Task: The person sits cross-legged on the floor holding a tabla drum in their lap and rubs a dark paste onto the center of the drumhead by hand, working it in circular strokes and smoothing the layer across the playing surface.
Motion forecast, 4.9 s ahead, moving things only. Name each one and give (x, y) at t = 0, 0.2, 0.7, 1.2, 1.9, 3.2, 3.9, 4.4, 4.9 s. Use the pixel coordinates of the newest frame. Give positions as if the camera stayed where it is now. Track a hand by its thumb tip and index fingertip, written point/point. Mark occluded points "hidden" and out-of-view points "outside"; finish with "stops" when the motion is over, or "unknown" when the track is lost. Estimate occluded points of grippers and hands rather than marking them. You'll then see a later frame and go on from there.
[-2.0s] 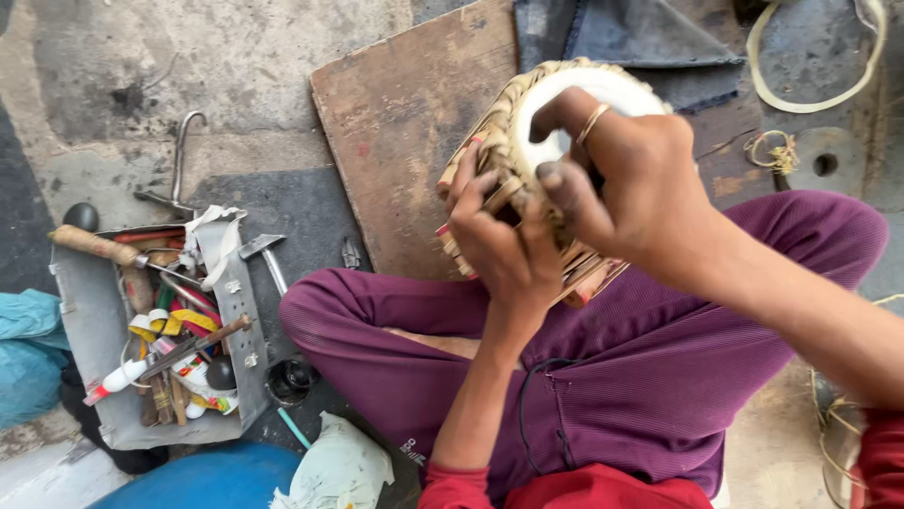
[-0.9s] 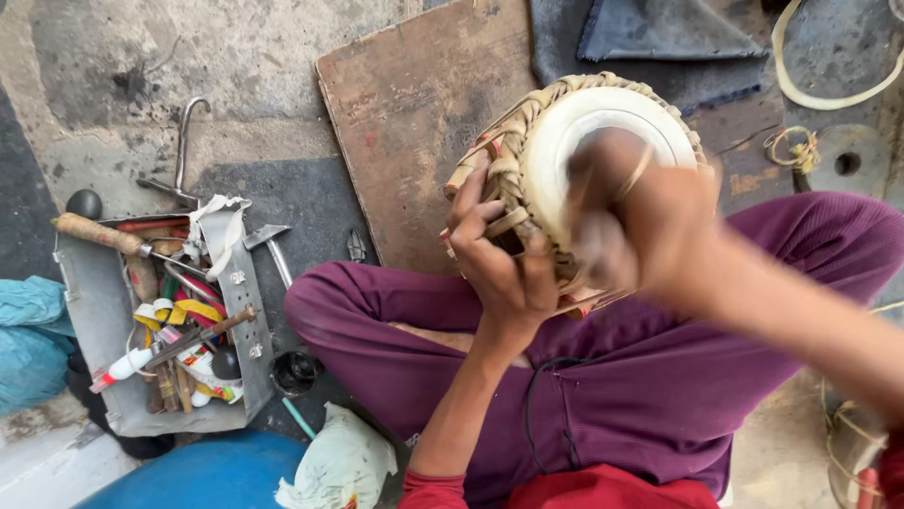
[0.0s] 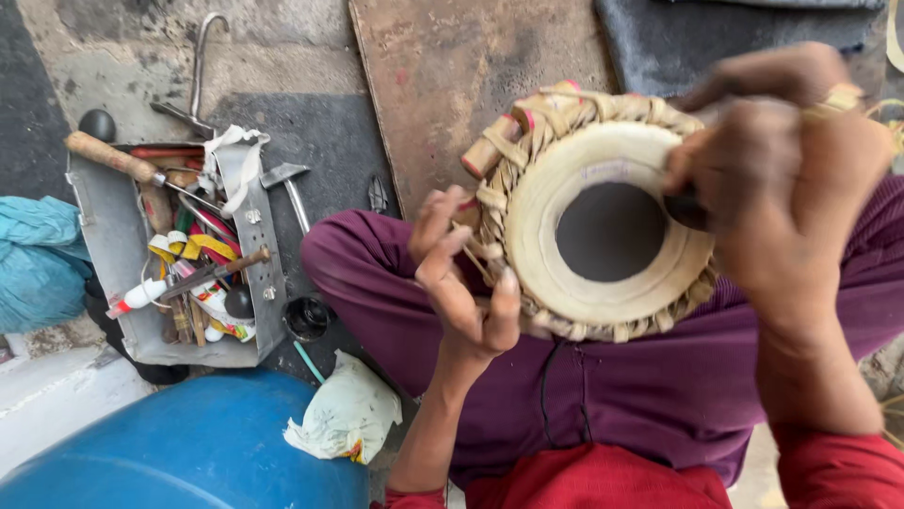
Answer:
tabla drum: (593, 219) (589, 220) (644, 156) (649, 149) (594, 217) (507, 189) (517, 167) (539, 190) (533, 178)
left hand: (523, 270)/(479, 231) (531, 290)/(445, 247) (598, 230)/(564, 182) (582, 214)/(548, 191) (576, 303)/(498, 260) (443, 57)/(420, 7) (612, 117)/(612, 99) (564, 85)/(561, 66) (510, 31)/(506, 19)
right hand: (735, 117)/(700, 122) (667, 135)/(664, 124) (639, 112)/(648, 103) (694, 43)/(700, 15) (578, 218)/(564, 215) (597, 150)/(589, 79) (650, 143)/(641, 78) (644, 148)/(650, 90) (652, 147)/(645, 88)

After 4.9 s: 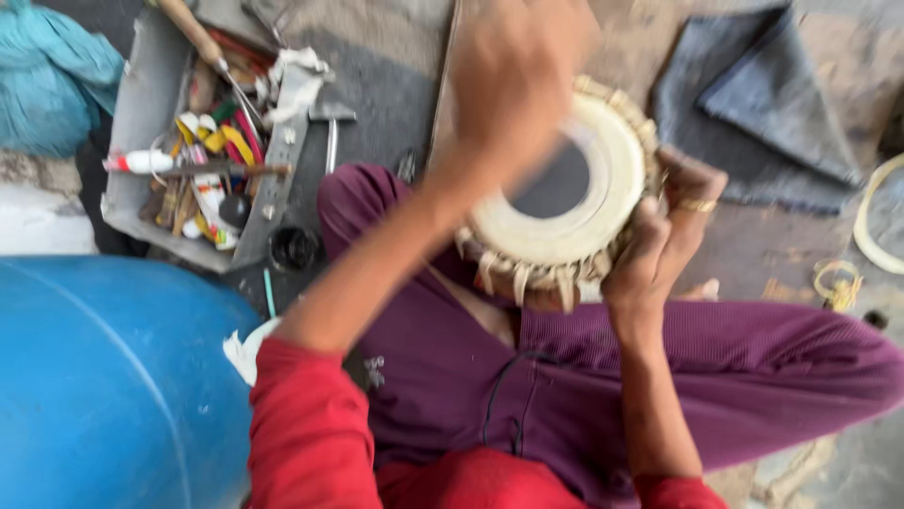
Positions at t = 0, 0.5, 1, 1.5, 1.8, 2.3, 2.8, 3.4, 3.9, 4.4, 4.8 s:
tabla drum: (551, 191) (555, 188) (540, 179) (541, 181) (545, 177) (552, 183) (553, 174) (550, 184) (543, 175) (543, 187) (534, 169)
left hand: (582, 68)/(582, 58) (585, 63)/(587, 55) (634, 153)/(638, 145) (640, 119)/(644, 114) (639, 126)/(640, 125) (549, 82)/(549, 82) (607, 199)/(606, 199) (587, 165)/(580, 169) (613, 200)/(603, 209) (590, 65)/(579, 79) (659, 189)/(639, 200)
right hand: (654, 199)/(664, 157) (661, 193)/(662, 153) (633, 191)/(647, 162) (632, 207)/(651, 172) (654, 207)/(661, 171) (668, 193)/(664, 163) (670, 199)/(673, 169) (663, 196)/(667, 166) (663, 196)/(667, 161) (652, 189)/(654, 159) (675, 179)/(655, 159)

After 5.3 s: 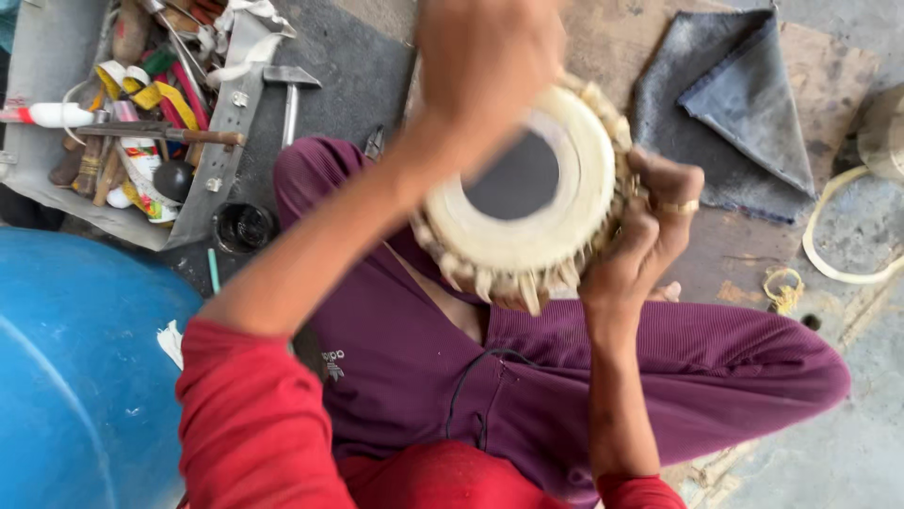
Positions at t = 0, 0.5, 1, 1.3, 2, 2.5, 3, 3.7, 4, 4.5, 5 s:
tabla drum: (520, 191) (531, 183) (520, 173) (552, 204) (582, 230) (605, 230) (624, 229) (626, 221) (622, 225) (631, 227) (637, 222)
round black polishing stone: hidden hidden hidden hidden hidden (695, 294) (717, 260) (699, 291) (691, 304) (677, 328) (710, 255)
left hand: (565, 44)/(548, 63) (559, 40)/(540, 63) (609, 131)/(579, 155) (583, 233)/(549, 253) (526, 261)/(478, 183) (561, 283)/(570, 215) (584, 276)/(604, 215) (591, 263)/(572, 186) (589, 266)/(571, 191) (608, 271)/(637, 226) (585, 255)/(606, 202)
right hand: (649, 198)/(632, 176) (647, 194)/(641, 174) (642, 194)/(643, 169) (686, 237)/(686, 205) (610, 289)/(629, 295) (802, 282)/(764, 288) (876, 241)/(816, 224) (807, 216)/(754, 183) (782, 251)/(769, 198) (746, 253)/(745, 219) (770, 192)/(727, 165)

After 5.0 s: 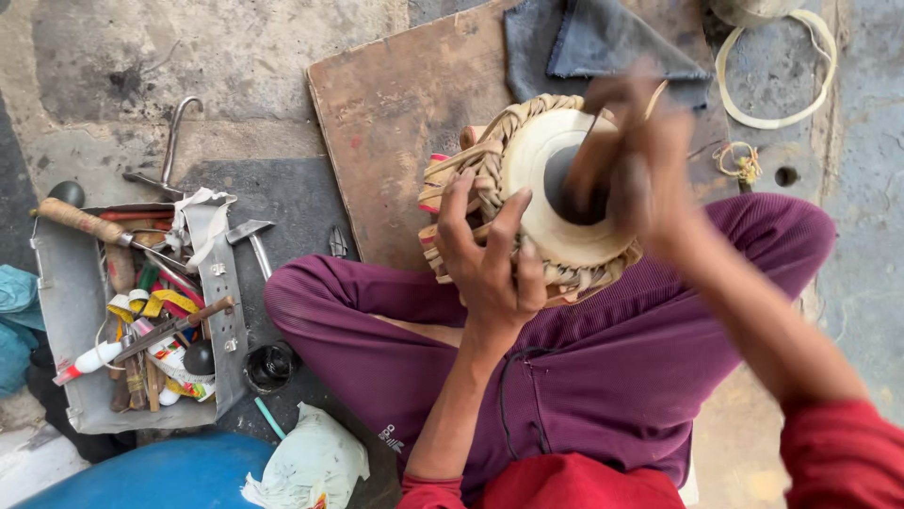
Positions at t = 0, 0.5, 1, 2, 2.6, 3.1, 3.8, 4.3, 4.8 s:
tabla drum: (548, 195) (532, 197) (522, 184) (476, 234) (482, 232) (439, 156) (456, 193) (505, 221) (501, 221)
round black polishing stone: (621, 186) (616, 120) (600, 140) (579, 168) hidden hidden hidden (569, 112) (584, 188)
left hand: (524, 243)/(517, 193) (497, 236)/(491, 185) (498, 224)/(491, 176) (390, 209)/(412, 156) (392, 204)/(424, 179) (373, 141)/(412, 150) (417, 150)/(430, 160) (422, 167)/(425, 156) (410, 261)/(425, 258)
right hand: (642, 110)/(602, 107) (640, 109)/(620, 137) (604, 122)/(583, 129) (598, 85)/(580, 100) (510, 147)/(510, 154) (466, 149)/(481, 155) (445, 128)/(476, 135) (586, 22)/(563, 67) (662, 130)/(583, 147)

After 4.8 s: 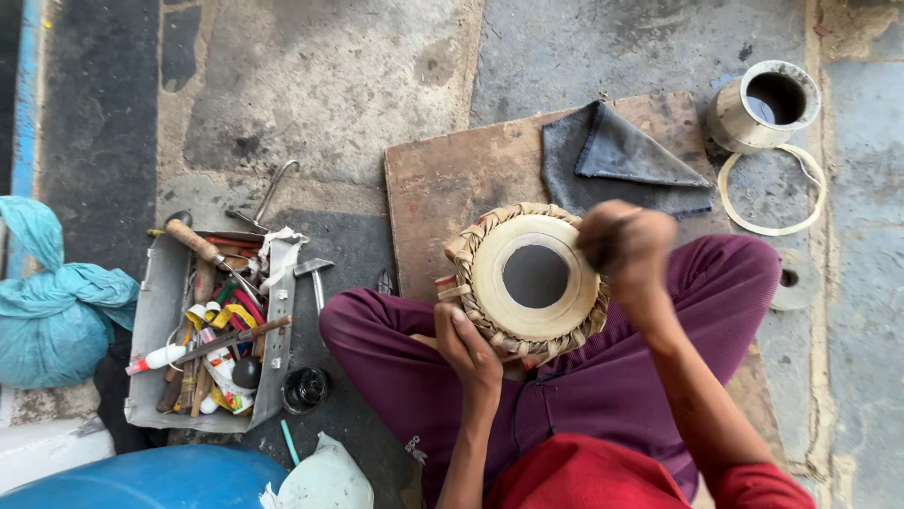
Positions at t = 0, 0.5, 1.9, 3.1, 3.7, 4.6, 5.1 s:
tabla drum: (528, 283) (543, 269) (572, 228) (556, 226) (560, 219) (546, 268) (528, 275)
round black polishing stone: (596, 257) hidden (601, 198) hidden hidden (594, 214) (598, 261)
left hand: (449, 305)/(461, 306) (498, 281)/(477, 233) (546, 220)/(516, 188) (496, 225)/(482, 201) (498, 225)/(480, 196) (478, 254)/(469, 216) (474, 260)/(478, 221)
right hand: (655, 219)/(598, 228) (536, 195)/(523, 201) (650, 134)/(605, 151) (545, 165)/(548, 154) (528, 174)/(538, 156) (568, 242)/(575, 204) (603, 246)/(594, 228)

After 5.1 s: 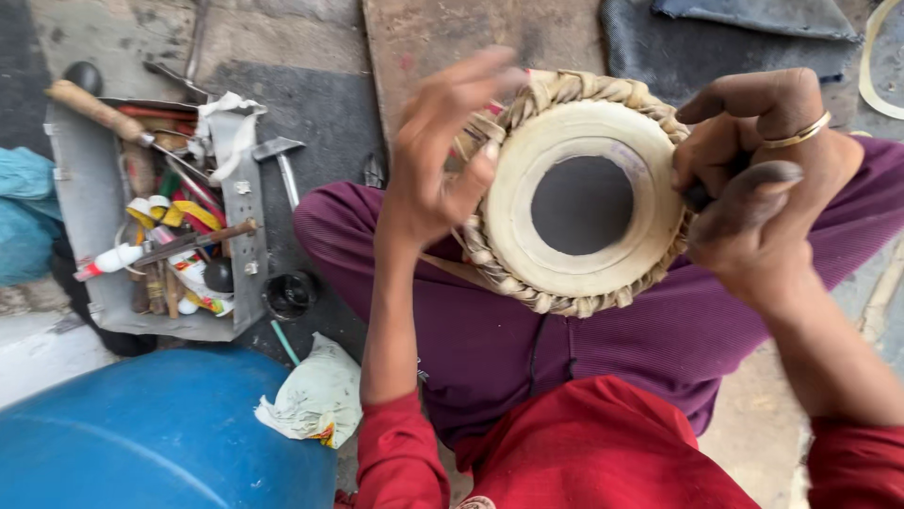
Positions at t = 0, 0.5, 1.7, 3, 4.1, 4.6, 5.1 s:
tabla drum: (575, 195) (575, 194) (578, 195) (575, 196) (577, 187) (495, 182) (501, 183)
round black polishing stone: (699, 192) (529, 282) (514, 299) (510, 285) hidden hidden hidden
left hand: (495, 169)/(504, 103) (614, 284)/(577, 251) (555, 289)/(541, 275) (576, 274)/(516, 257) (645, 218)/(664, 183) (592, 146)/(561, 160) (570, 80)/(542, 92)
right hand: (730, 179)/(694, 125) (874, 185)/(801, 116) (585, 334)/(589, 214) (616, 328)/(642, 246) (672, 233)/(688, 117) (571, 218)/(600, 114) (602, 181)/(595, 100)

